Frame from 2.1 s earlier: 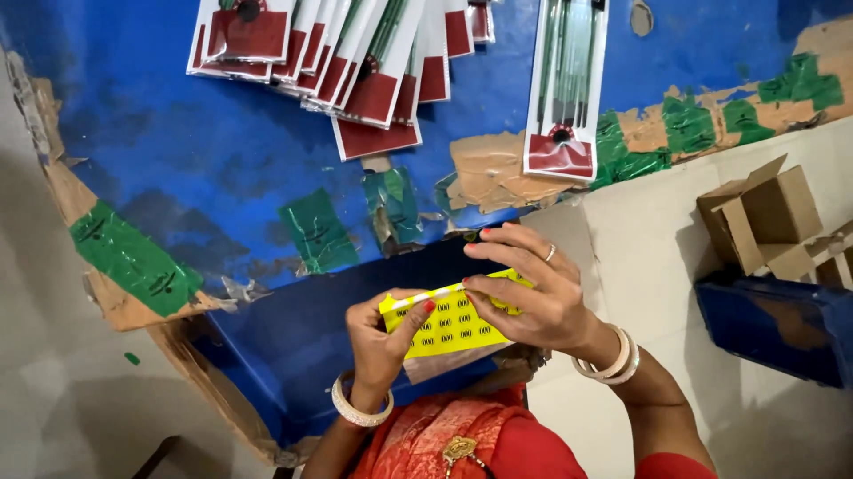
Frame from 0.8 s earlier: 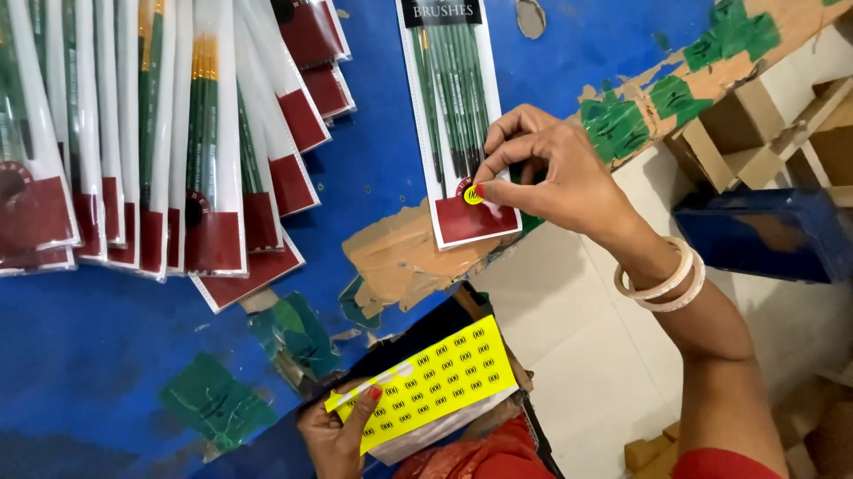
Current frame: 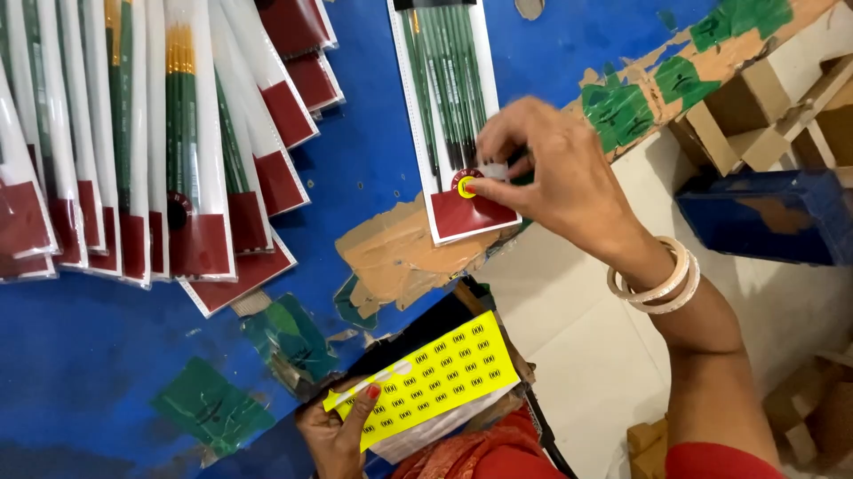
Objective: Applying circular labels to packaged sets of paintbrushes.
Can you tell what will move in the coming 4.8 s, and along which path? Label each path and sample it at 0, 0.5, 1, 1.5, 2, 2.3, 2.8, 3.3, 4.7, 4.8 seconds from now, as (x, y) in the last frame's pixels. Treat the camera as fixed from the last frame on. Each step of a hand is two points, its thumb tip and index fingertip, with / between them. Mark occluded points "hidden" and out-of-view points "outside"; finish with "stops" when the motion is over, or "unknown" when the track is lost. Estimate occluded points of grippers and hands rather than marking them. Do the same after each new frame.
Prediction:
yellow sticker sheet: (424, 379) (421, 370) (415, 371) (404, 363) (406, 375) (394, 364) (409, 370) (414, 381) (421, 373) (421, 373)
packet of green paintbrushes: (450, 104) (467, 89) (577, 28) stops
packet of green paintbrushes: hidden hidden hidden hidden hidden (341, 56) (407, 128) stops
packet of green paintbrushes: hidden hidden outside outside outside outside outside (313, 124) stops
round yellow sticker: (467, 188) (496, 144) (529, 94) (567, 37) stops
left hand: (371, 390)/(366, 379) (372, 378)/(369, 369) (367, 375)/(370, 366) (356, 367)/(358, 358) (357, 376)/(361, 368) (344, 375)/(344, 365) (358, 380)/(357, 369) (363, 389)/(364, 381) (374, 380)/(372, 371) (372, 380)/(370, 371)
right hand: (472, 183)/(473, 163) (462, 271)/(451, 186) (449, 42)/outside outside outside outside outside (426, 224)/(423, 182) (459, 185)/(456, 176) (459, 188)/(456, 179)

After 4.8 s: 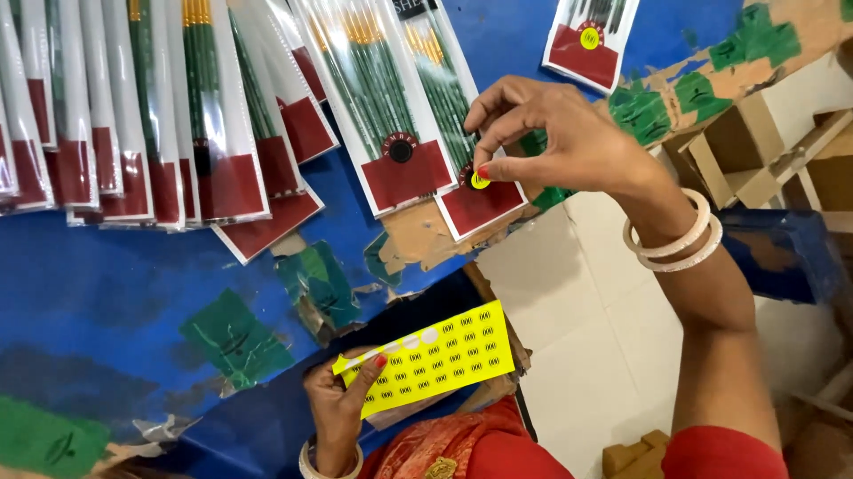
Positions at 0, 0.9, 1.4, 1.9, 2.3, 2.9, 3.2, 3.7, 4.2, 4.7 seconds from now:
yellow sticker sheet: (426, 359) (425, 357) (425, 357) (426, 361) (424, 364) (425, 361) (425, 371) (422, 385) (424, 393) (420, 400)
packet of green paintbrushes: (446, 106) (446, 106) (446, 106) (446, 106) (508, 40) (506, 166) stops
packet of green paintbrushes: (369, 82) (369, 82) (369, 82) (369, 82) (369, 82) (422, 78) (427, 122) stops
round yellow sticker: (480, 180) (474, 180) (479, 174) (479, 174) (540, 118) (556, 83) stops
left hand: (379, 361)/(377, 353) (377, 358)/(374, 346) (376, 359)/(373, 350) (379, 363)/(375, 357) (376, 369)/(373, 361) (374, 367)/(371, 361) (371, 376)/(370, 368) (374, 381)/(354, 349) (419, 378)/(419, 359) (406, 384)/(416, 377)
right hand: (485, 173)/(482, 165) (480, 176)/(478, 165) (494, 155)/(493, 106) (484, 221)/(465, 160) (518, 152)/(548, 88) (433, 173)/(447, 112) (467, 291)/(454, 273) (470, 347)/(458, 325) (466, 360)/(453, 340) (457, 367)/(451, 351)

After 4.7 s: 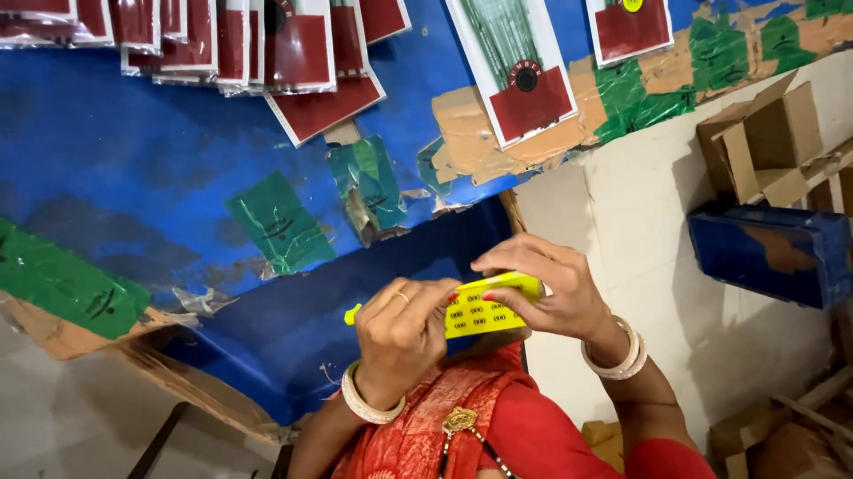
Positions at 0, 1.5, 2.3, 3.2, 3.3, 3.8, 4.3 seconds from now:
yellow sticker sheet: (448, 310) (444, 306) (439, 293) (437, 291) (437, 291) (435, 292) (405, 310)
packet of green paintbrushes: (510, 56) (510, 56) (510, 56) (510, 56) (510, 56) (510, 56) outside
round yellow sticker: hidden (527, 249) (528, 99) (523, 99) (523, 96) (520, 76) (517, 56)
left hand: (436, 293)/(449, 284) (444, 286)/(447, 282) (432, 272)/(434, 261) (431, 269)/(435, 260) (431, 268)/(434, 260) (428, 269)/(434, 260) (402, 277)/(402, 276)
right hand: (488, 285)/(485, 268) (545, 242)/(543, 232) (546, 74)/(539, 66) (544, 80)/(547, 64) (538, 77)/(544, 57) (503, 180)/(523, 66) (482, 77)/outside

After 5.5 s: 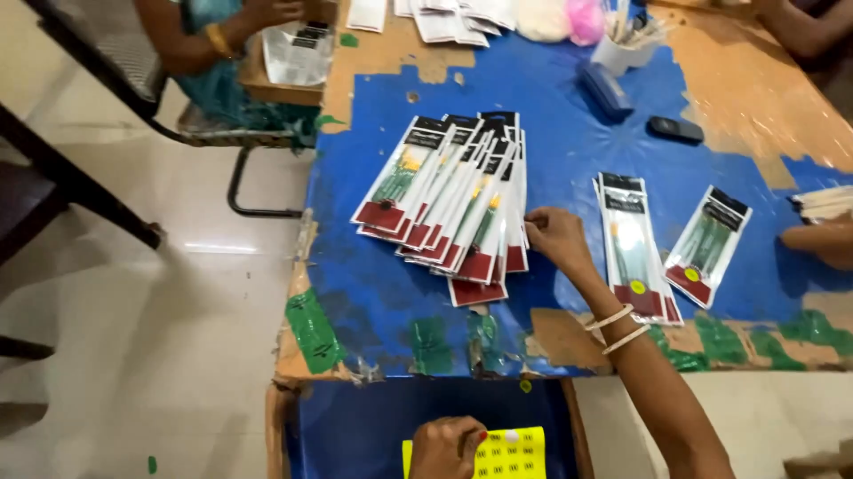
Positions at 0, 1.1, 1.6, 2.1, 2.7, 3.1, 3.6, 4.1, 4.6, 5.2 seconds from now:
yellow sticker sheet: (477, 459) (493, 458) (496, 451) (498, 445) (476, 466) (501, 472) (501, 469) (497, 469) stops
packet of green paintbrushes: (516, 200) (517, 200) (542, 179) (614, 219) (572, 290) stops
left hand: (481, 433)/(480, 432) (496, 447)/(493, 446) unknown
right hand: (525, 225)/(527, 220) (520, 225)/(530, 220) (563, 201)/(566, 200) (632, 270)/(654, 241) (606, 383)/(619, 359) (568, 444)/(568, 413) (556, 447)/(555, 428) (549, 439)/(550, 426) (543, 432)/(547, 426) (550, 468)/(550, 462)

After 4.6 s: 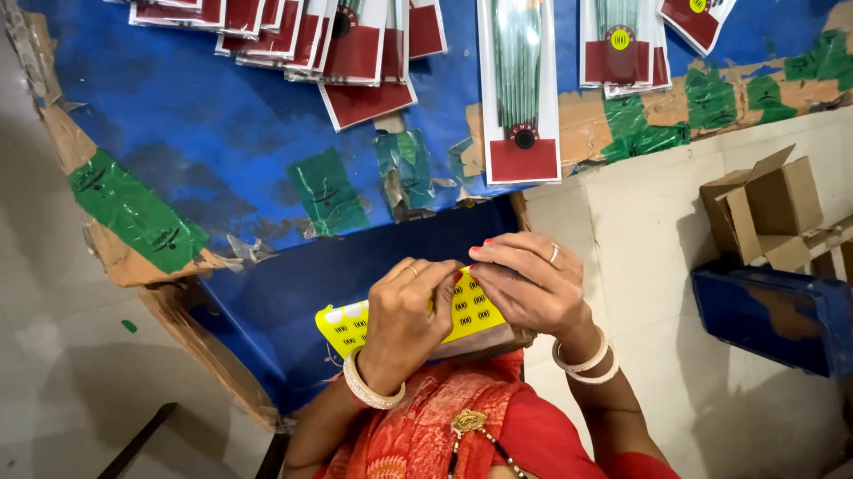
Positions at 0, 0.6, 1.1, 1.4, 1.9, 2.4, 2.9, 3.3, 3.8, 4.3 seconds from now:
yellow sticker sheet: (416, 317) (418, 311) (413, 293) (415, 283) (416, 278) (415, 276) (413, 276) (413, 277) (415, 299) (401, 308)
packet of green paintbrushes: (520, 77) (520, 77) (520, 77) (520, 77) (520, 77) (520, 77) (520, 77) (520, 77) (520, 77) (537, 33)
left hand: (451, 276)/(453, 265) (450, 276)/(456, 266) (453, 263)/(457, 256) (451, 255)/(455, 249) (449, 252)/(455, 245) (450, 252)/(454, 243) (447, 251)/(451, 243) (447, 252)/(452, 246) (453, 263)/(455, 257) (442, 268)/(444, 265)
right hand: (475, 267)/(479, 264) (483, 302)/(483, 299) (546, 126)/(545, 118) (534, 128)/(533, 121) (532, 130)/(535, 122) (531, 130)/(533, 122) (526, 133)/(532, 122) (569, 112)/(590, 68) (531, 133)/(541, 93) (517, 120)/(604, 24)

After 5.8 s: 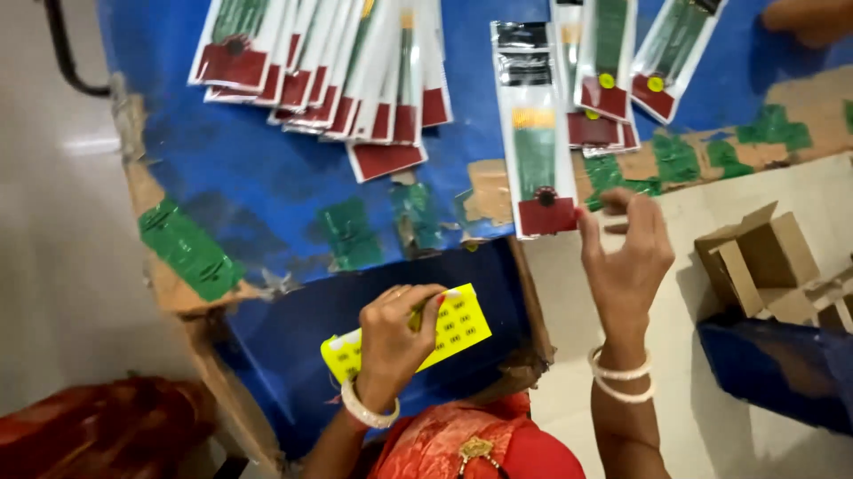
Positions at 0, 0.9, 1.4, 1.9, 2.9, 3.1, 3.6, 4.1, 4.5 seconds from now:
yellow sticker sheet: (407, 333) (471, 299) (459, 316) (467, 328) (465, 333) (461, 334) (461, 331) stops
packet of green paintbrushes: (536, 130) (529, 160) stops
left hand: (439, 296)/(442, 289) (427, 308)/(413, 269) (463, 303)/(463, 288) (471, 313)/(473, 299) (471, 323)/(471, 312) stops
right hand: (581, 210)/(601, 201) (543, 267)/(547, 260) (524, 290)/(529, 284) (502, 299)/(502, 288) (490, 311)/(493, 307) (485, 320)/(486, 306) (490, 317)/(488, 309) (497, 326)/(496, 319) (500, 317)/(493, 311)

